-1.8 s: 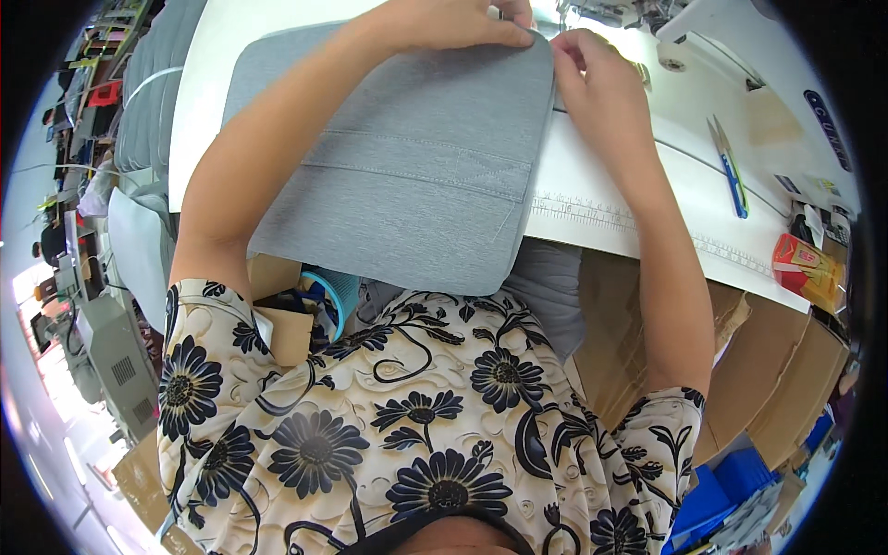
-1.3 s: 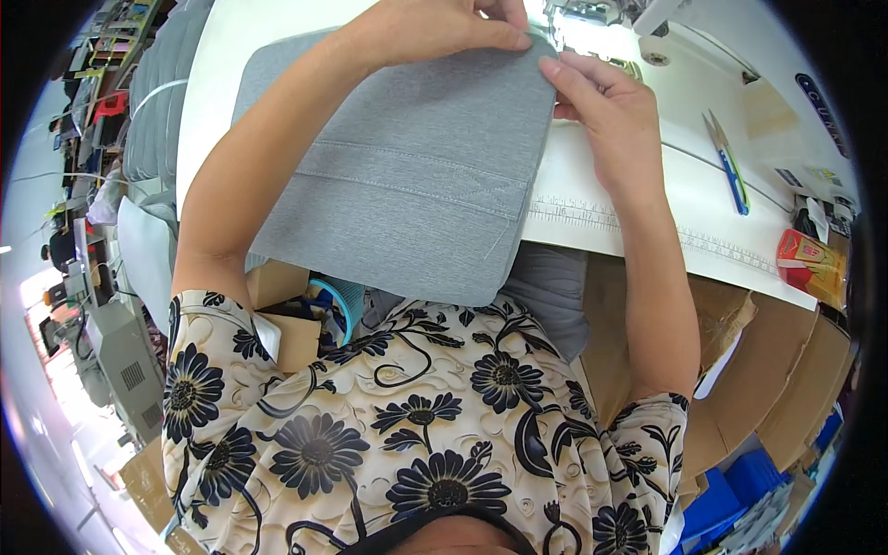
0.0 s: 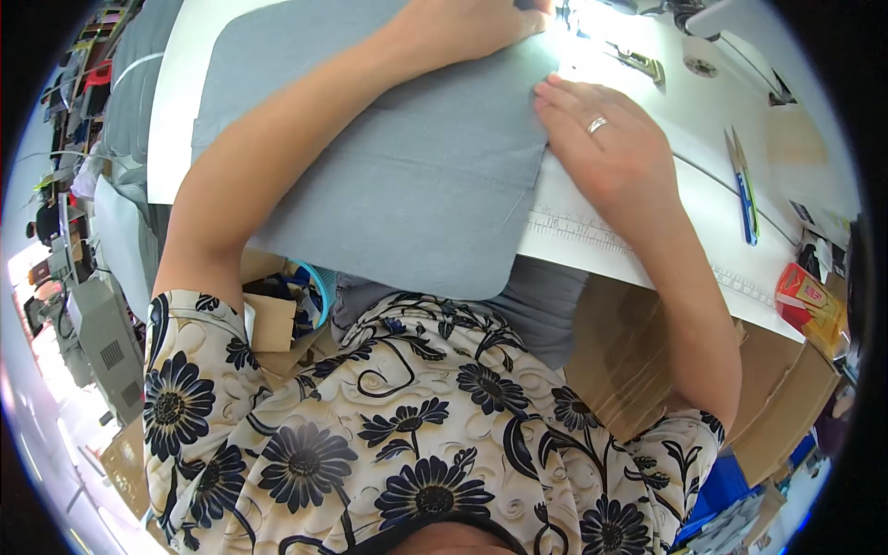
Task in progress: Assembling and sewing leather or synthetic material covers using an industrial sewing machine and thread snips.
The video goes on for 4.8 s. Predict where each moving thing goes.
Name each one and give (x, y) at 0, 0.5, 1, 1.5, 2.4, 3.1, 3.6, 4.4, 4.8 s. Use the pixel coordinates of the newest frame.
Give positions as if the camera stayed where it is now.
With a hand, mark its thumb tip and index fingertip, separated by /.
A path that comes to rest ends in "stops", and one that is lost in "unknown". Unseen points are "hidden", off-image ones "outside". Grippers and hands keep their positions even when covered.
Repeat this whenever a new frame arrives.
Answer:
grey fabric cover panel: (388, 146) (397, 159) (436, 127) (431, 132) (416, 112) (393, 145) (376, 119) (402, 50) (397, 39)
left hand: (538, 14)/(533, 6) (539, 33)/(524, 18) (497, 234)/(525, 214) (464, 207)/(501, 198) (478, 233)/(511, 220) (566, 93)/(566, 52) (548, 61)/(548, 30) (558, 58)/(553, 38) (557, 44)/(552, 27)
right hand: (563, 133)/(552, 110) (562, 143)/(548, 120) (540, 240)/(524, 228) (519, 226)/(507, 221) (543, 244)/(541, 220) (557, 291)/(558, 283) (553, 268)/(551, 255) (571, 178)/(564, 153) (572, 168)/(564, 140)

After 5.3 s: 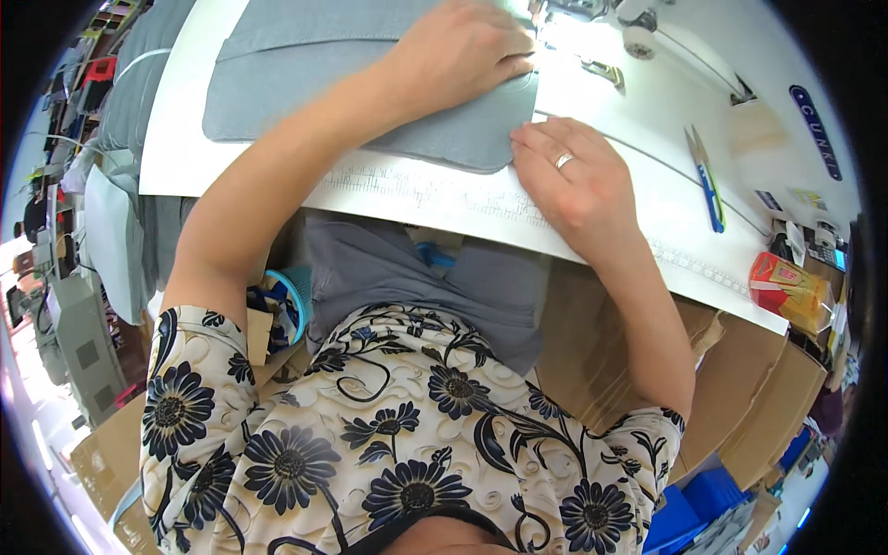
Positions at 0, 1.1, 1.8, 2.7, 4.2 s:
grey fabric cover panel: (372, 49) outside outside outside outside
left hand: (525, 65)/(524, 47) (556, 38)/(559, 10) unknown
right hand: (536, 172)/(531, 149) (568, 141)/(567, 130) (591, 44)/(595, 39) (584, 118)/(588, 101) (597, 126)/(585, 91)

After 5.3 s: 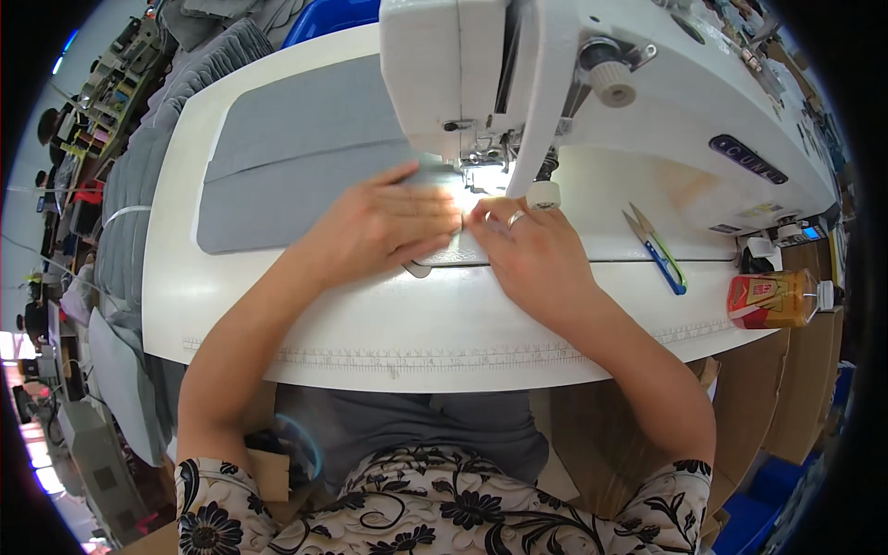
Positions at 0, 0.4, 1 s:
grey fabric cover panel: (322, 155) (322, 152) (308, 200)
left hand: (443, 242)/(454, 225) (452, 219)/(460, 203) (443, 233)/(452, 211)
right hand: (497, 244)/(479, 220) (502, 229)/(486, 213) (508, 249)/(502, 236)

